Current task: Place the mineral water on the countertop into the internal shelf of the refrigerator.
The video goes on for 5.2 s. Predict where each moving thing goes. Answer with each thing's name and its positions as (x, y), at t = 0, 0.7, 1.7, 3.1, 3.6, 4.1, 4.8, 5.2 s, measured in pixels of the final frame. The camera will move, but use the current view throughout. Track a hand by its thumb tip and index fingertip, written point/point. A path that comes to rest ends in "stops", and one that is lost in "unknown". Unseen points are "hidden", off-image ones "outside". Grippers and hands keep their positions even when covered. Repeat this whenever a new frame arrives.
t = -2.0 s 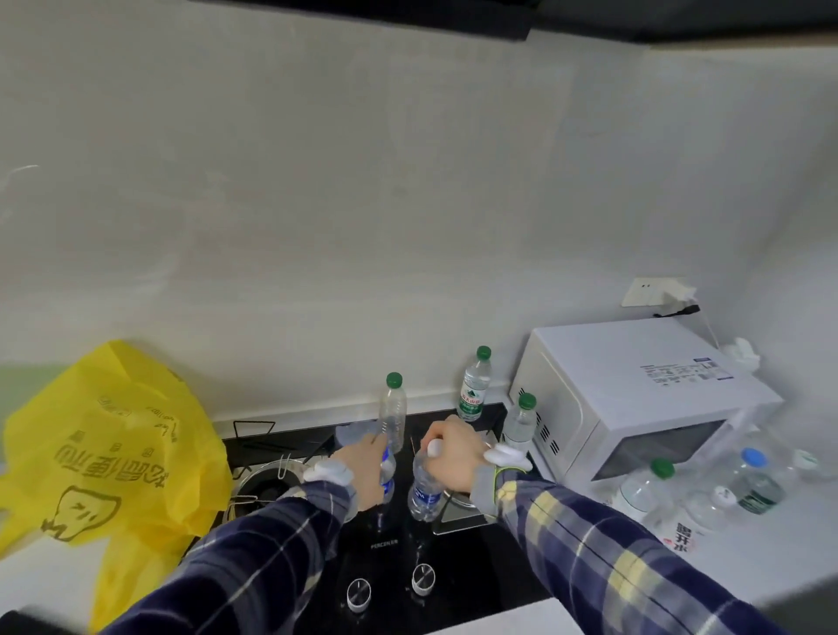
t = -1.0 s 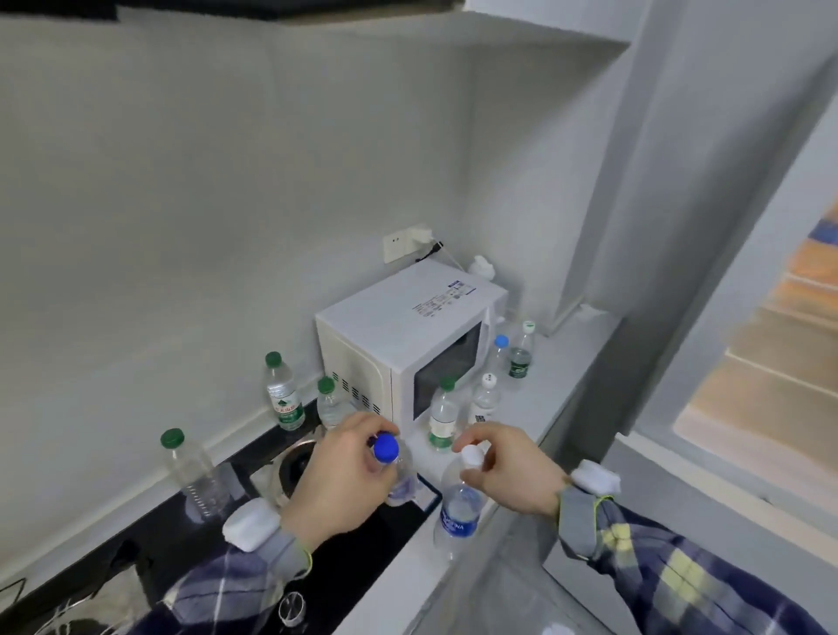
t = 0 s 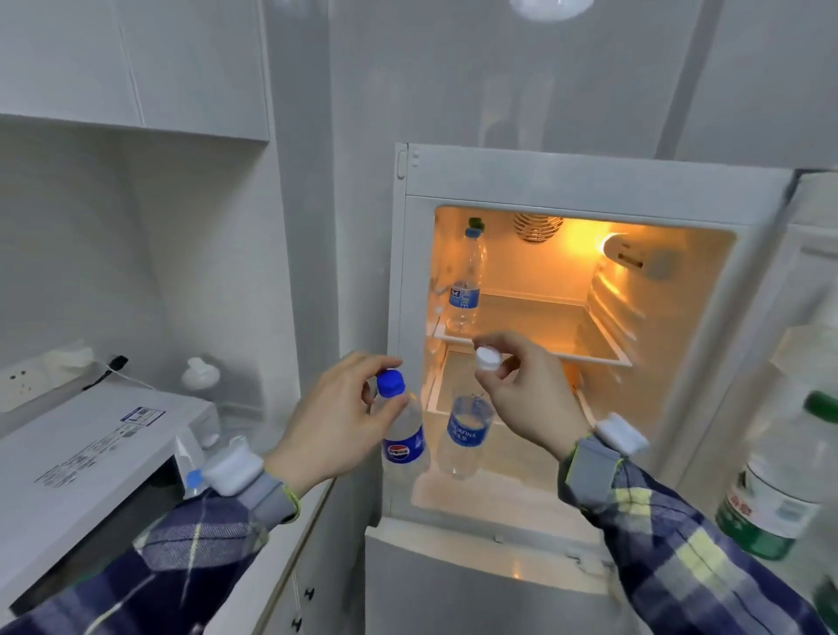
small blue-capped Pepsi bottle: (402, 431) (436, 333) (458, 317) (633, 360) (792, 331) outside outside (837, 320)
white-capped Aquafina bottle with blue label: (469, 419) (517, 308) (502, 285) (503, 274) stops
left hand: (406, 392)/(402, 362) (450, 307)/(450, 290) (473, 293)/(473, 277) (513, 317)/(522, 307) unknown
right hand: (484, 368)/(474, 343) (531, 263)/(527, 242) (508, 234)/(509, 230) (603, 373)/(636, 338) (741, 344)/(814, 298) outside outside (821, 317)/(797, 265)

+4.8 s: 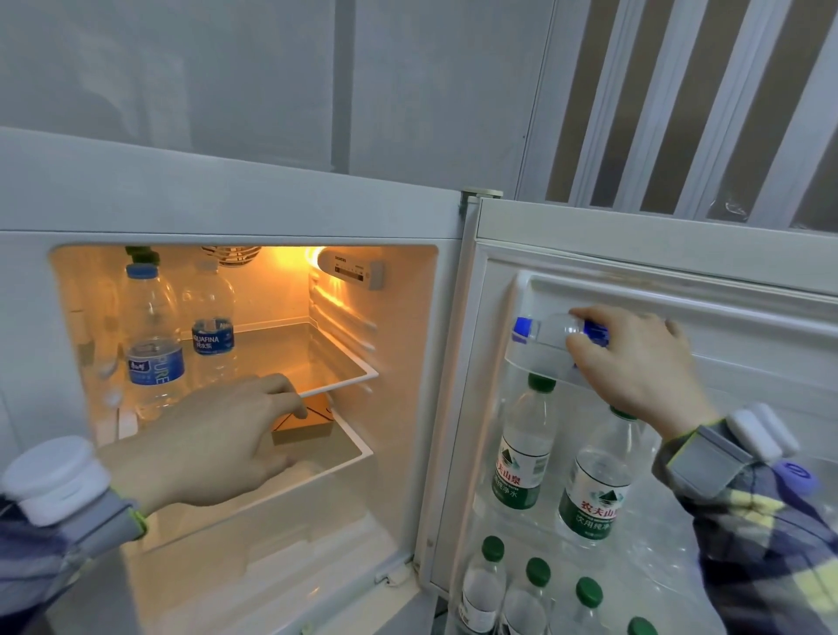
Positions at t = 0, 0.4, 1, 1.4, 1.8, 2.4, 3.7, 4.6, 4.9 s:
small blue-capped Pepsi bottle: (570, 334) (585, 343) stops
left hand: (316, 451)/(323, 410) (297, 472)/(303, 428) outside outside unknown
right hand: (579, 333)/(567, 311) (563, 336)/(540, 293) outside outside unknown

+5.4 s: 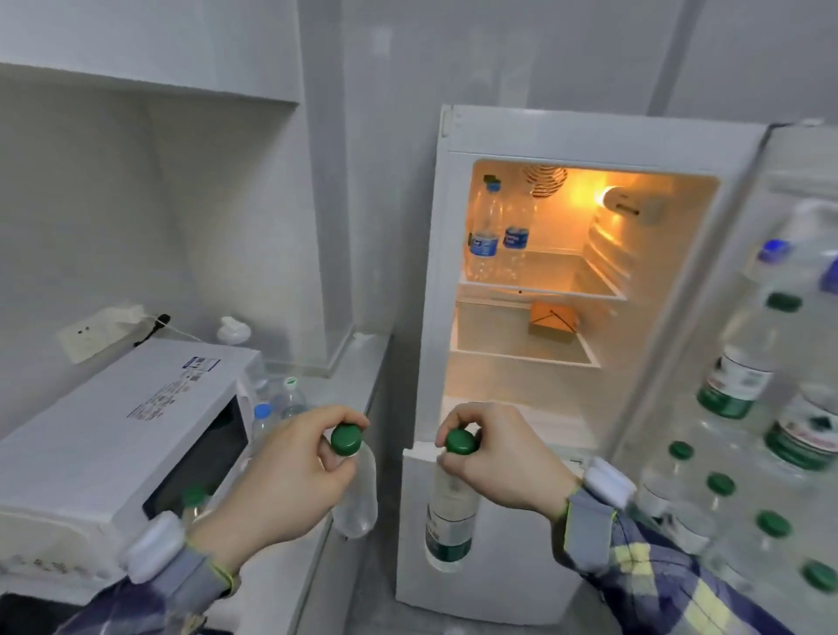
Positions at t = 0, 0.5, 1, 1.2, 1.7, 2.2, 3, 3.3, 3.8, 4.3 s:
unlabeled clear bottle with green cap: (352, 484) (528, 434) (602, 400) (610, 383) (633, 333) (659, 310) (673, 316) (688, 322) (686, 322) (608, 303)
green-capped Nongfu Spring water bottle: (452, 505) (621, 464) (701, 452) (715, 428) outside outside outside outside outside outside
left hand: (351, 462)/(371, 433) (529, 413)/(546, 388) (603, 380)/(624, 358) (611, 365)/(635, 346) (639, 320)/(668, 300) (670, 300)/(699, 279) (685, 307)/(713, 286) (700, 315)/(727, 295) (698, 317)/(726, 298) (626, 304)/(643, 285)
right hand: (446, 457)/(444, 450) (619, 416)/(618, 405) (701, 400)/(707, 388) (723, 375)/(732, 369) outside outside outside outside outside (695, 317)/(704, 288)

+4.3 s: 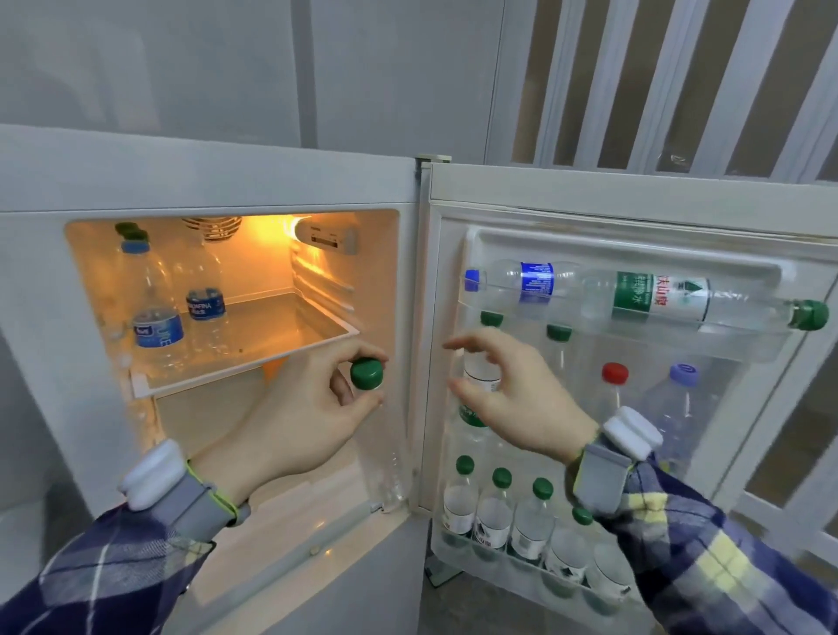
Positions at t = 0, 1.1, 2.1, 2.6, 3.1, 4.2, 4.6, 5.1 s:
unlabeled clear bottle with green cap: (371, 422) (293, 309) (262, 286) stops
left hand: (381, 392)/(390, 364) (143, 194)/(102, 129) (137, 187)/(97, 115) (138, 188)/(100, 119) (123, 394)/(67, 296) unknown
right hand: (449, 380)/(442, 343) (277, 319)/(303, 294) (247, 292)/(276, 274) (259, 317)/(289, 289) (188, 397)/(211, 345) unknown

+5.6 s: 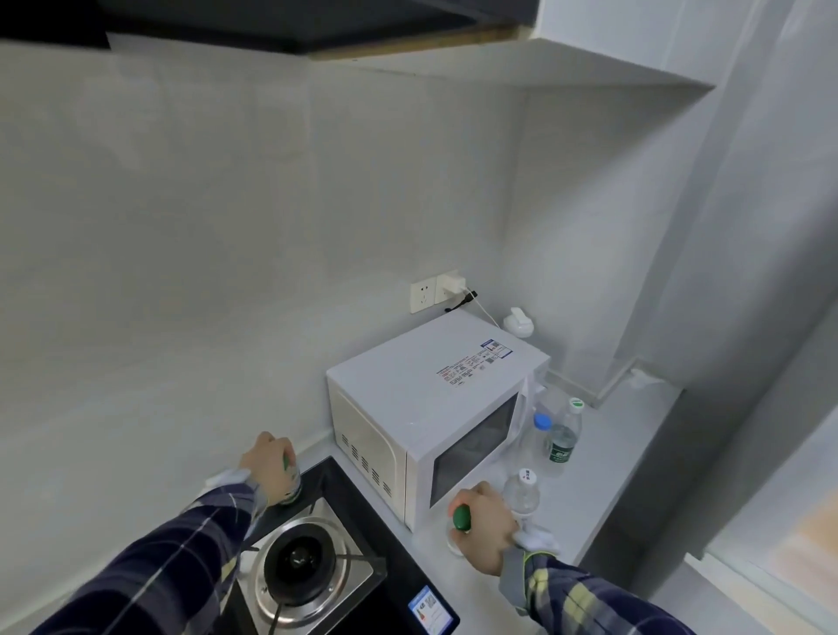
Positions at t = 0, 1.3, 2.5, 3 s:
green-capped Nongfu Spring water bottle: (285, 478) outside outside outside
green-capped Nongfu Spring water bottle: (461, 529) outside outside outside
left hand: (285, 470)/(290, 468) outside outside outside
right hand: (456, 526)/(452, 514) outside outside outside

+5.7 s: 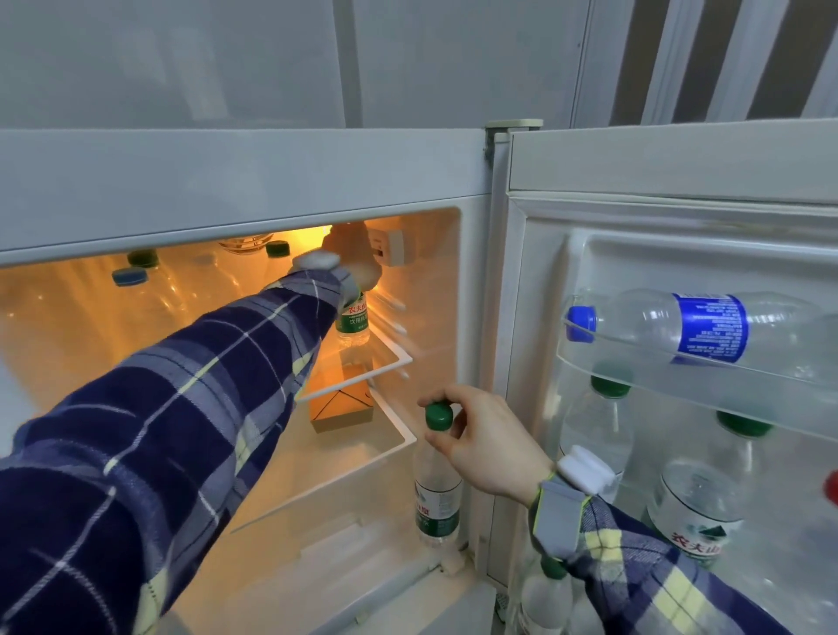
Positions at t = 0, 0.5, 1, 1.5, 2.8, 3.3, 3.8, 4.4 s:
green-capped Nongfu Spring water bottle: (351, 312) (333, 300) (333, 300) (333, 300) (333, 300) hidden hidden hidden
green-capped Nongfu Spring water bottle: (437, 479) (398, 398) (352, 329) (350, 312) (353, 344) hidden hidden hidden
left hand: (366, 258)/(358, 237) (360, 290)/(367, 259) (178, 241)/(160, 121) (172, 253)/(148, 118) outside/(35, 579) unknown
right hand: (431, 431)/(423, 405) (399, 347)/(395, 317) (350, 271)/(350, 249) (344, 271)/(349, 241) (230, 568)/(205, 483) outside unknown

